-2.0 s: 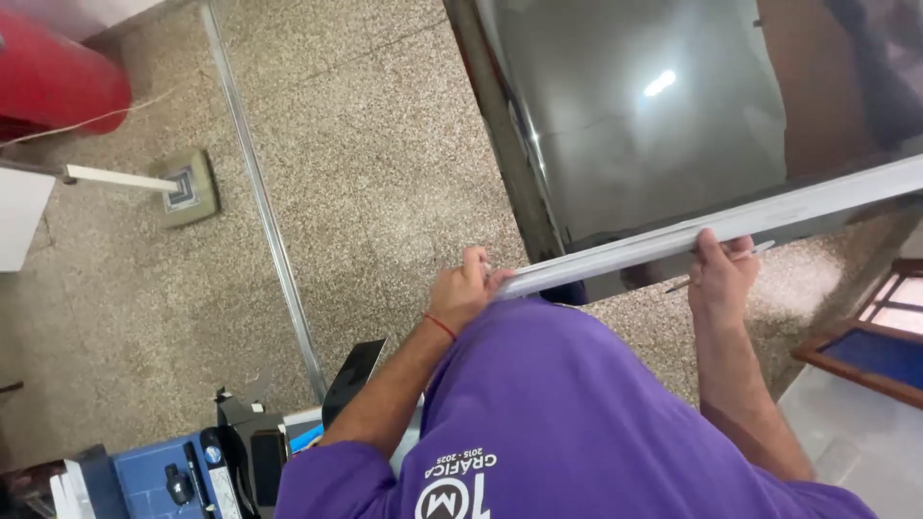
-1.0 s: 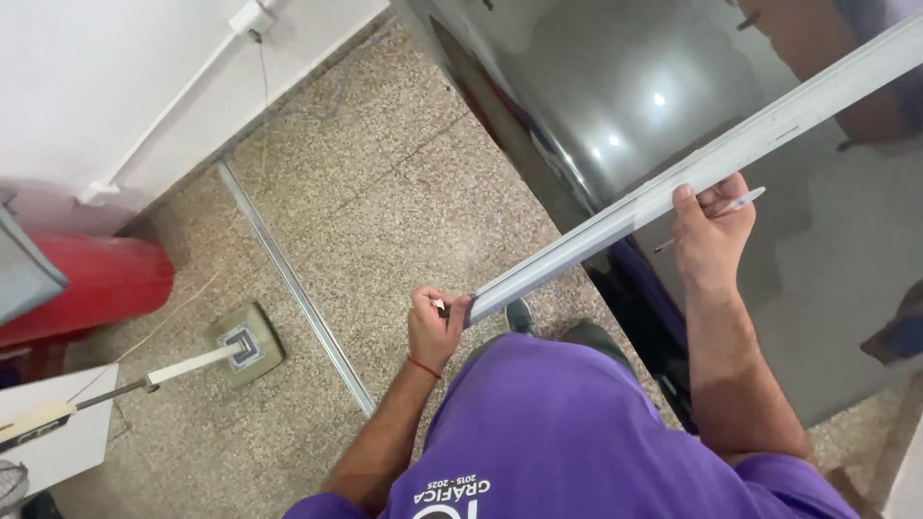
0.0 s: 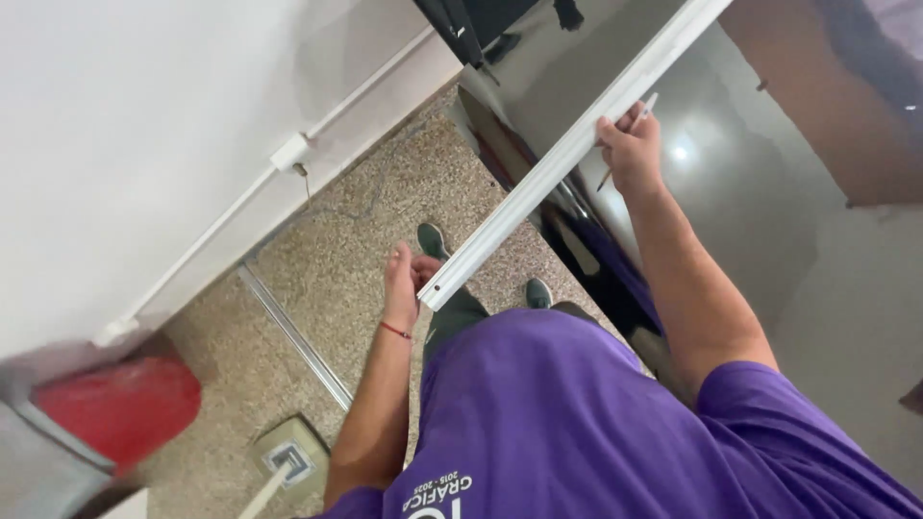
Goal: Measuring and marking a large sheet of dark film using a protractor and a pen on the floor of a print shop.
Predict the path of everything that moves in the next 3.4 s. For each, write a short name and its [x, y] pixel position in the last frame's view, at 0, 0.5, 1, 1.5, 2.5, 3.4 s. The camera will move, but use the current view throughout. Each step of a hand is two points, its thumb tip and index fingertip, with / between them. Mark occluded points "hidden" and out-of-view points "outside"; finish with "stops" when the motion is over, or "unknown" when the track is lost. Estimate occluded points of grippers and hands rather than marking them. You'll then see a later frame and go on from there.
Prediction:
long aluminium straightedge: [635, 79] [597, 0] outside [548, 43] [539, 46] [540, 58]
ballpoint pen: [636, 127] [580, 59] [604, 17] [602, 37] [398, 130] [472, 81]
left hand: [401, 243]/[442, 264] [454, 140]/[426, 149] [440, 150]/[420, 148] [423, 147]/[400, 144] [425, 159]/[399, 143] [437, 155]/[432, 148]
right hand: [601, 120]/[611, 110] [558, 35]/[569, 28] [580, 4]/outside [585, 12]/[588, 3] [389, 145]/[397, 132] [463, 85]/[460, 79]

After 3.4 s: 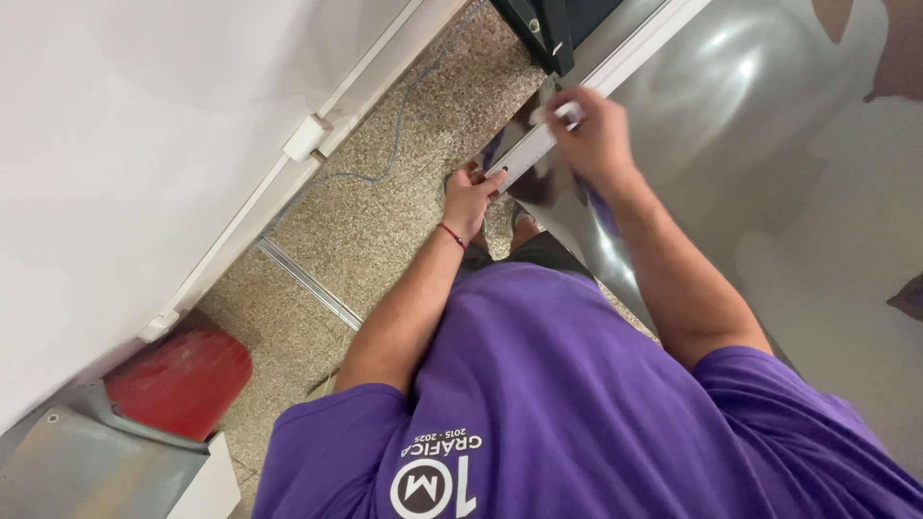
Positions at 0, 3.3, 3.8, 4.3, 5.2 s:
long aluminium straightedge: [635, 50] [588, 74] [579, 82] [586, 79] [635, 44]
ballpoint pen: [565, 112] hidden hidden hidden [657, 25]

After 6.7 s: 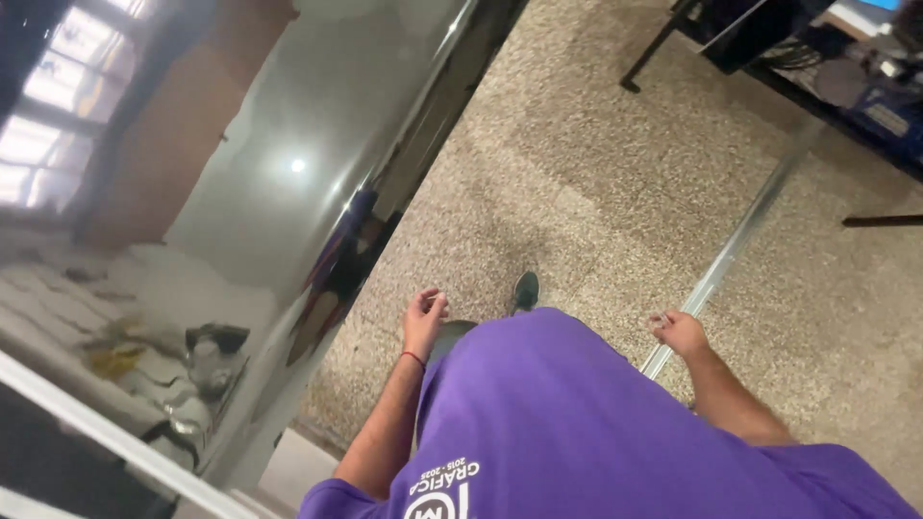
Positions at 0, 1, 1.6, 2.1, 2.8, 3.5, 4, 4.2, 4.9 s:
ballpoint pen: [658, 321] outside outside outside outside outside outside outside outside
left hand: [443, 296]/[438, 292] outside outside outside outside outside outside outside outside
right hand: [646, 331]/[647, 321] outside outside outside outside outside outside outside outside

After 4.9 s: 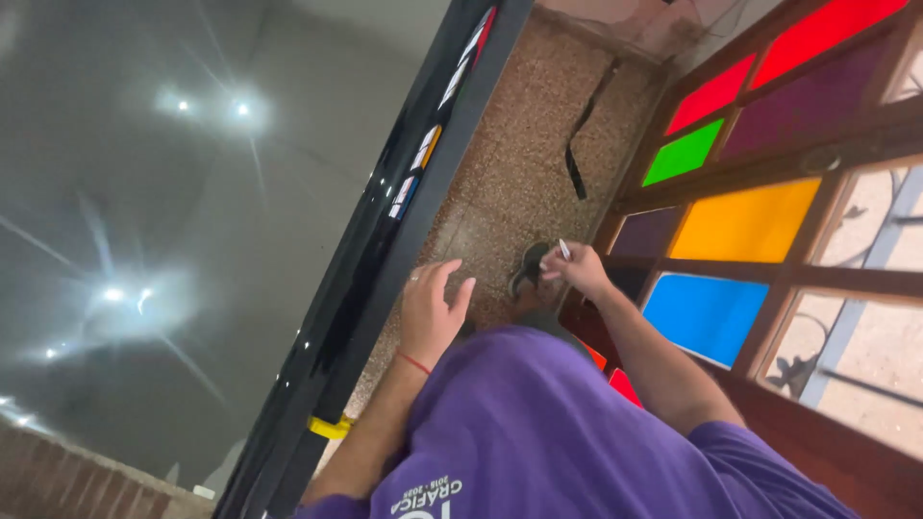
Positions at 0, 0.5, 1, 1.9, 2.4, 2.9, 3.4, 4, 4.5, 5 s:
ballpoint pen: [564, 252] [584, 27] outside outside outside outside outside outside outside outside
left hand: [471, 281]/[458, 261] [556, 41]/[542, 33] outside outside outside outside outside outside outside outside
right hand: [544, 260]/[543, 259] [547, 56]/[549, 51] outside outside outside outside outside outside outside outside

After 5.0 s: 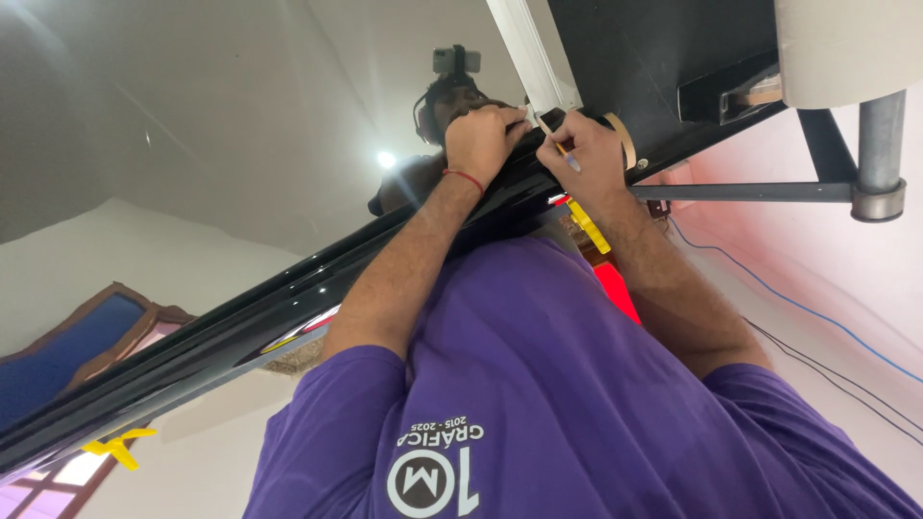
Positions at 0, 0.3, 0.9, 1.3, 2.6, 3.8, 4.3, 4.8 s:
ballpoint pen: [557, 143] [557, 143] [553, 144] [554, 144] hidden hidden [652, 244] [587, 232]
yellow spring clamp: [588, 226] [588, 226] [588, 226] [588, 226] [571, 194] [589, 199] [604, 228] [604, 228]
left hand: [526, 124]/[526, 115] [526, 124]/[526, 116] [525, 124]/[525, 116] [525, 123]/[526, 115] [481, 257]/[442, 198] [466, 260]/[444, 213] [453, 338]/[422, 319] [388, 380]/[365, 363]
right hand: [546, 139]/[554, 140] [548, 138]/[554, 140] [547, 140]/[553, 143] [548, 138]/[555, 143] [560, 220]/[575, 205] [573, 225]/[593, 214] [622, 235]/[633, 227] [557, 219]/[561, 220]

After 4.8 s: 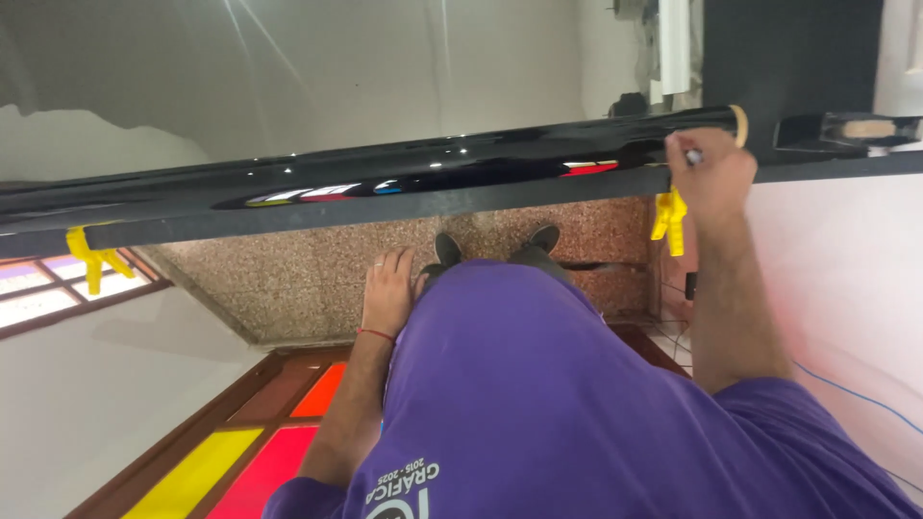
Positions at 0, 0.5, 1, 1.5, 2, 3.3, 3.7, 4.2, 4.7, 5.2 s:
ballpoint pen: [692, 156] [601, 113] [359, 139] [139, 281] outside outside outside outside outside outside
left hand: [424, 278]/[414, 248] [401, 275]/[392, 266] [378, 342]/[371, 343] [233, 339]/[239, 341] [26, 324]/[23, 312] [3, 162]/[18, 163] outside outside outside outside
right hand: [669, 139]/[674, 138] [575, 101]/[582, 98] [341, 148]/[343, 141] [118, 286]/[124, 285] outside outside outside outside outside outside

